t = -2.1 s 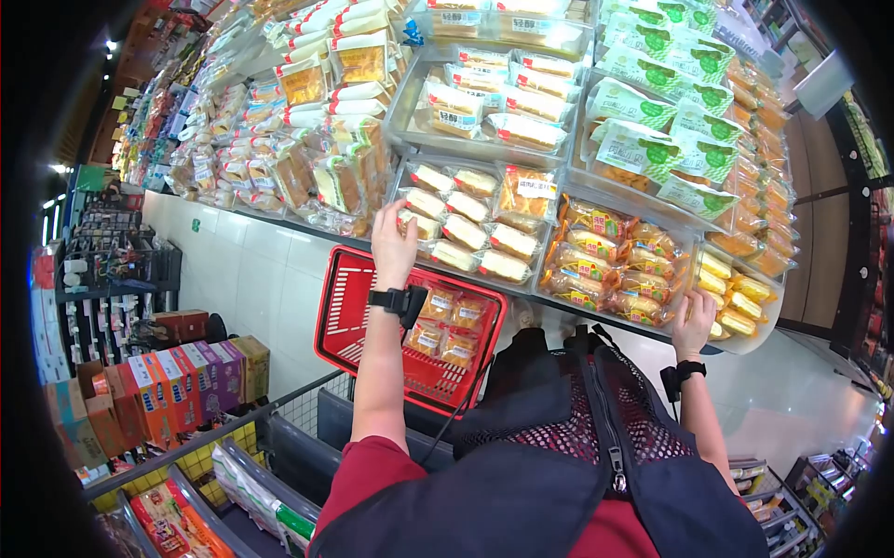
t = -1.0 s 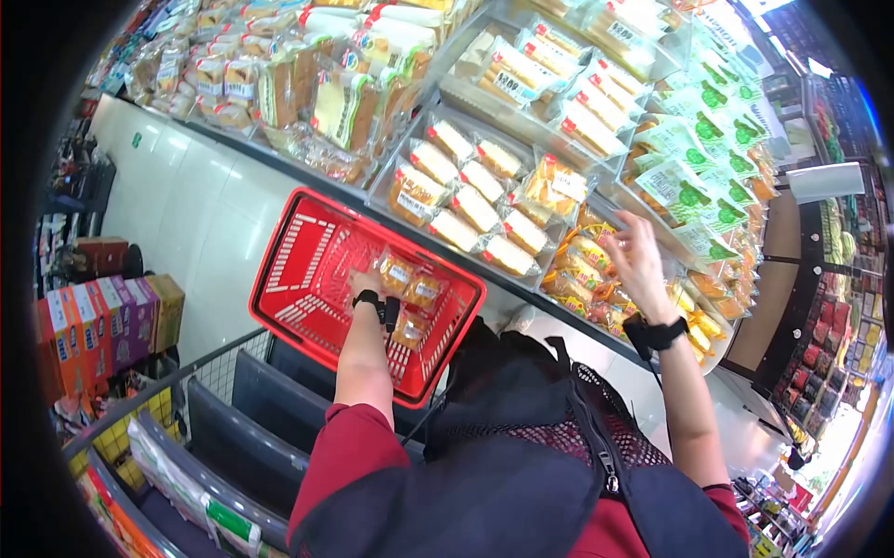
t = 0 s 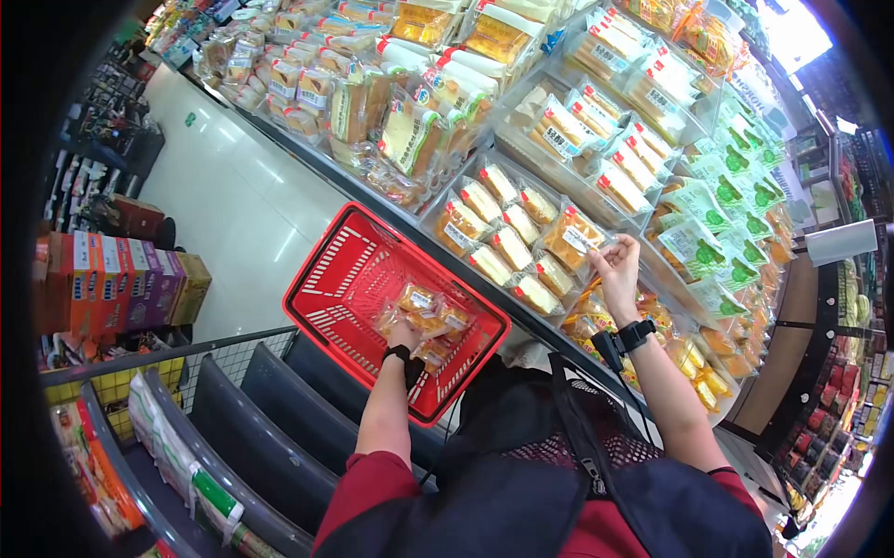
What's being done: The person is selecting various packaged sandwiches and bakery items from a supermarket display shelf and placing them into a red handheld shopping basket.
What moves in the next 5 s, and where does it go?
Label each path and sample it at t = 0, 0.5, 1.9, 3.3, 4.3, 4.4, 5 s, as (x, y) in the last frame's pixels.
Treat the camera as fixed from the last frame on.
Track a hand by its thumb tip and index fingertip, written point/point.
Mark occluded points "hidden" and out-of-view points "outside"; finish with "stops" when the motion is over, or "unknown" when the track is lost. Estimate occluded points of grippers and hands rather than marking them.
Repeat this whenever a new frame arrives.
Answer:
wrapped sandwich cake with red and white label: (573, 237) (586, 216) (602, 208) (584, 216) (607, 222) stops
wrapped sandwich cake with red and white label: (416, 303) (441, 296) (595, 237) (576, 241) (588, 252) (582, 244) (582, 244)
left hand: (418, 329)/(410, 327) (406, 329)/(402, 332) (459, 293)/(458, 281) (576, 266)/(559, 203) (584, 275)/(569, 223) (570, 280)/(556, 231) (400, 341)/(373, 339)
right hand: (590, 251)/(612, 237) (602, 237)/(621, 217) (590, 258)/(607, 219) (601, 231)/(608, 236) (620, 245)/(620, 249) (624, 258)/(624, 256) (677, 347)/(673, 344)

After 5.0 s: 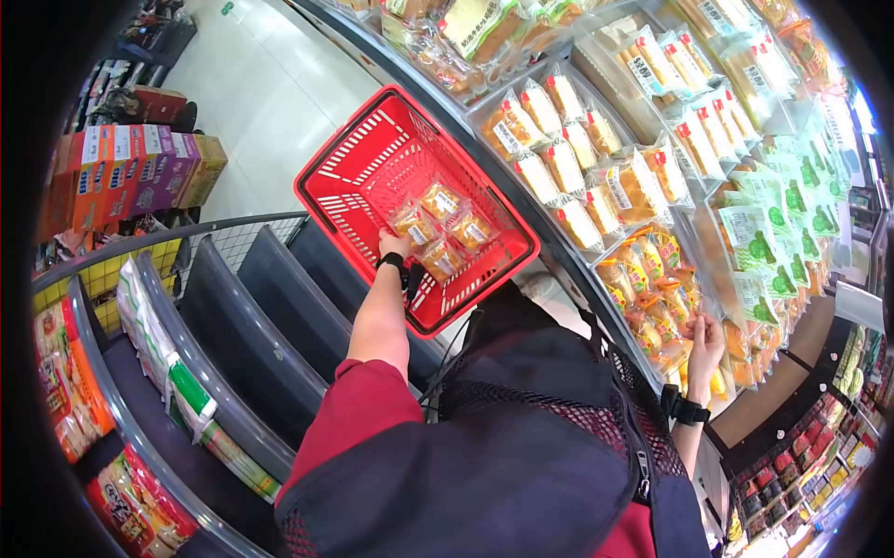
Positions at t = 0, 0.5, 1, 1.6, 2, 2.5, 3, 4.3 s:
wrapped sandwich cake with red and white label: (413, 226) (418, 215) (428, 210) (419, 212) (425, 211) (475, 180) (647, 181) (626, 198)
left hand: (411, 234)/(384, 229) (435, 226)/(418, 209) (398, 206)/(395, 207) (418, 201)/(403, 187) (420, 207)/(413, 203) (414, 171)/(417, 165) (600, 140)/(603, 143) (452, 239)/(438, 228)
right hand: (699, 319)/(695, 314) (698, 325)/(695, 320) (685, 293)/(682, 290) (685, 319)/(682, 314) (688, 336)/(685, 332) (685, 293)/(682, 289) (691, 316)/(688, 310) (696, 341)/(694, 336)

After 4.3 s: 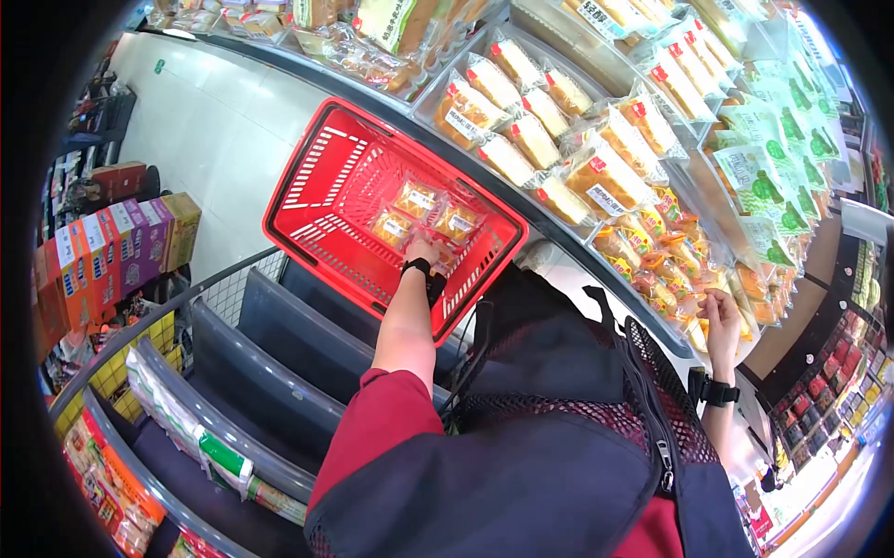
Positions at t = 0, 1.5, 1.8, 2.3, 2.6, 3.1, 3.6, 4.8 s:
wrapped sandwich cake with red and white label: (432, 254) (560, 45) (545, 47) (574, 68) stops
wrapped sandwich cake with red and white label: (457, 222) (457, 222) (457, 222) (457, 222) (457, 222) (457, 222) (461, 218) (562, 75)
left hand: (439, 242)/(422, 234) (529, 12)/(531, 18) (513, 13)/(509, 23) (499, 33)/(492, 26) (379, 180)/(379, 185) (437, 237)/(430, 237) (459, 222)/(433, 218) (519, 93)/(515, 68)
right hand: (708, 297)/(705, 292) (702, 292)/(698, 288) (700, 288)/(697, 284) (700, 297)/(696, 293) (711, 298)/(707, 291) (703, 313)/(701, 306) (697, 315)/(694, 310) (704, 286)/(701, 281)

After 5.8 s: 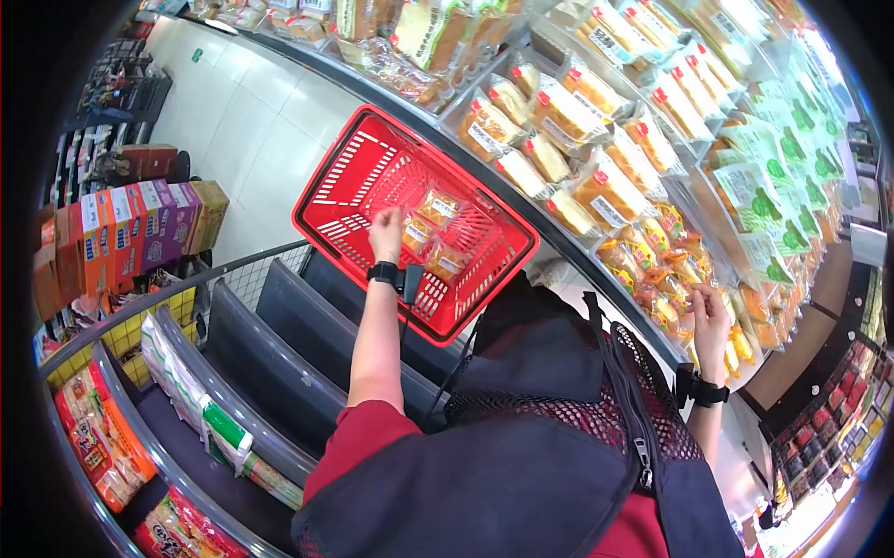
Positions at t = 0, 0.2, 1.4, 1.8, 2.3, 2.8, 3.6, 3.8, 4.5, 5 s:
wrapped sandwich cake with red and white label: (439, 208) (439, 208) (451, 236) (448, 242) (437, 223) (533, 119) (542, 142) (542, 142) (527, 166) (544, 139)
left hand: (395, 210)/(395, 211) (416, 221)/(405, 220) (466, 242)/(459, 238) (462, 242)/(456, 244) (408, 239)/(409, 237) (485, 116)/(486, 114) (449, 129)/(440, 109) (368, 192)/(360, 186) (514, 172)/(502, 145) (532, 108)/(521, 105)
right hand: (696, 295)/(693, 288) (689, 293)/(687, 286) (685, 299)/(684, 293) (685, 306)/(683, 301) (688, 284)/(686, 277) (704, 288)/(702, 283) (699, 305)/(697, 298) (702, 313)/(700, 305) (695, 293)/(692, 287) (695, 294)/(693, 287)

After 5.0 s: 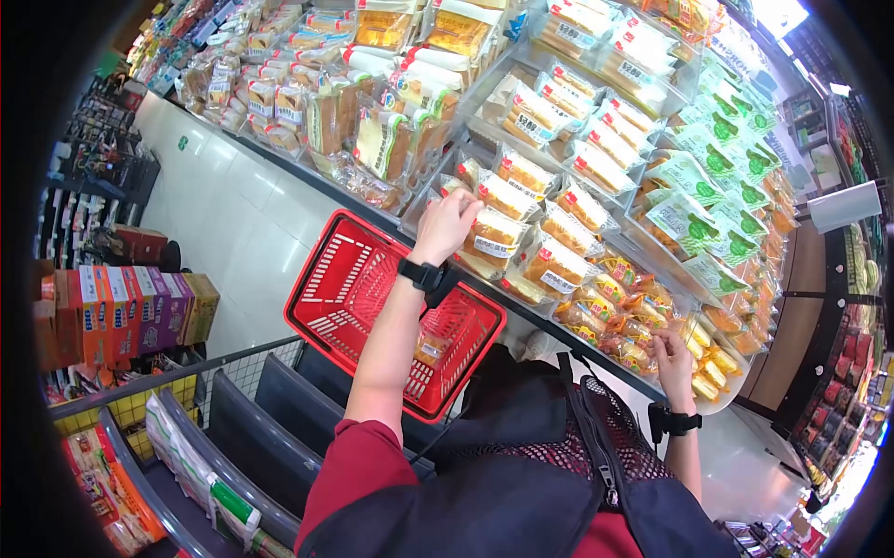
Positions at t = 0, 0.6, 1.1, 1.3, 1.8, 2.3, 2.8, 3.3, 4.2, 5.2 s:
wrapped sandwich cake with red and white label: (429, 349) (429, 349) (429, 349) (429, 349) (434, 348) (394, 299) (451, 154) (471, 147) (438, 164) (471, 156)
left hand: (479, 208)/(470, 206) (471, 207)/(465, 183) (403, 334)/(396, 335) (428, 355)/(411, 338) (439, 348)/(431, 345) (377, 314)/(377, 312) (400, 156)/(399, 154) (426, 151)/(427, 151) (388, 160)/(389, 155) (434, 179)/(450, 144)
right hand: (656, 339)/(653, 334) (654, 343)/(652, 337) (644, 342)/(641, 338) (644, 345)/(642, 340) (646, 352)/(645, 347) (638, 322)/(635, 316) (657, 327)/(655, 324) (662, 342)/(660, 338) (603, 274)/(610, 250) (585, 272)/(586, 259)

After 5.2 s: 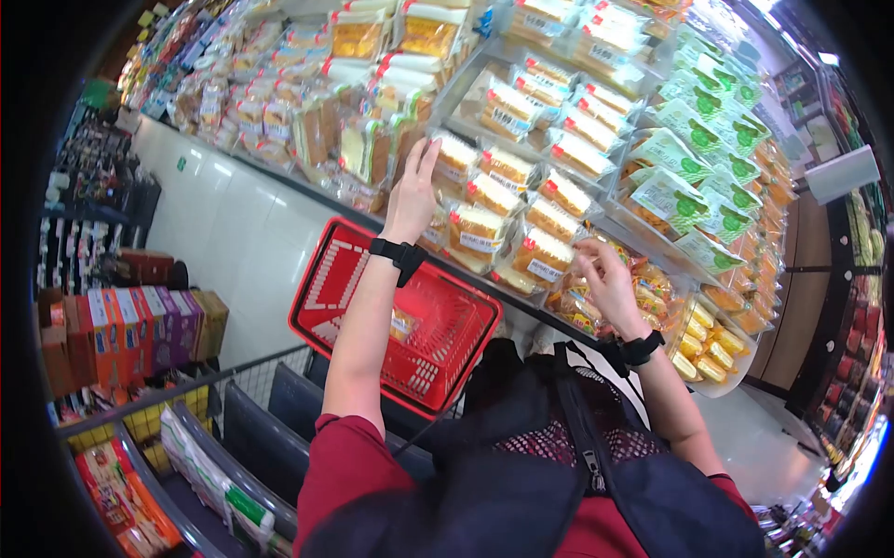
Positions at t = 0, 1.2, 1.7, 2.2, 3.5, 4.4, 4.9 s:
wrapped sandwich cake with red and white label: (401, 326) (405, 322) (389, 317) (393, 220) (429, 184) stops
left hand: (420, 182)/(432, 146) (415, 319)/(408, 314) (371, 318)/(371, 317) (354, 221)/(364, 216) (457, 231)/(448, 218) (408, 200)/(396, 186) (364, 289)/(375, 281)
right hand: (577, 263)/(578, 250) (616, 322)/(615, 317) (605, 312)/(604, 307) (619, 308)/(615, 303) (643, 313)/(640, 308) (637, 306)/(634, 301) (607, 174)/(614, 152)

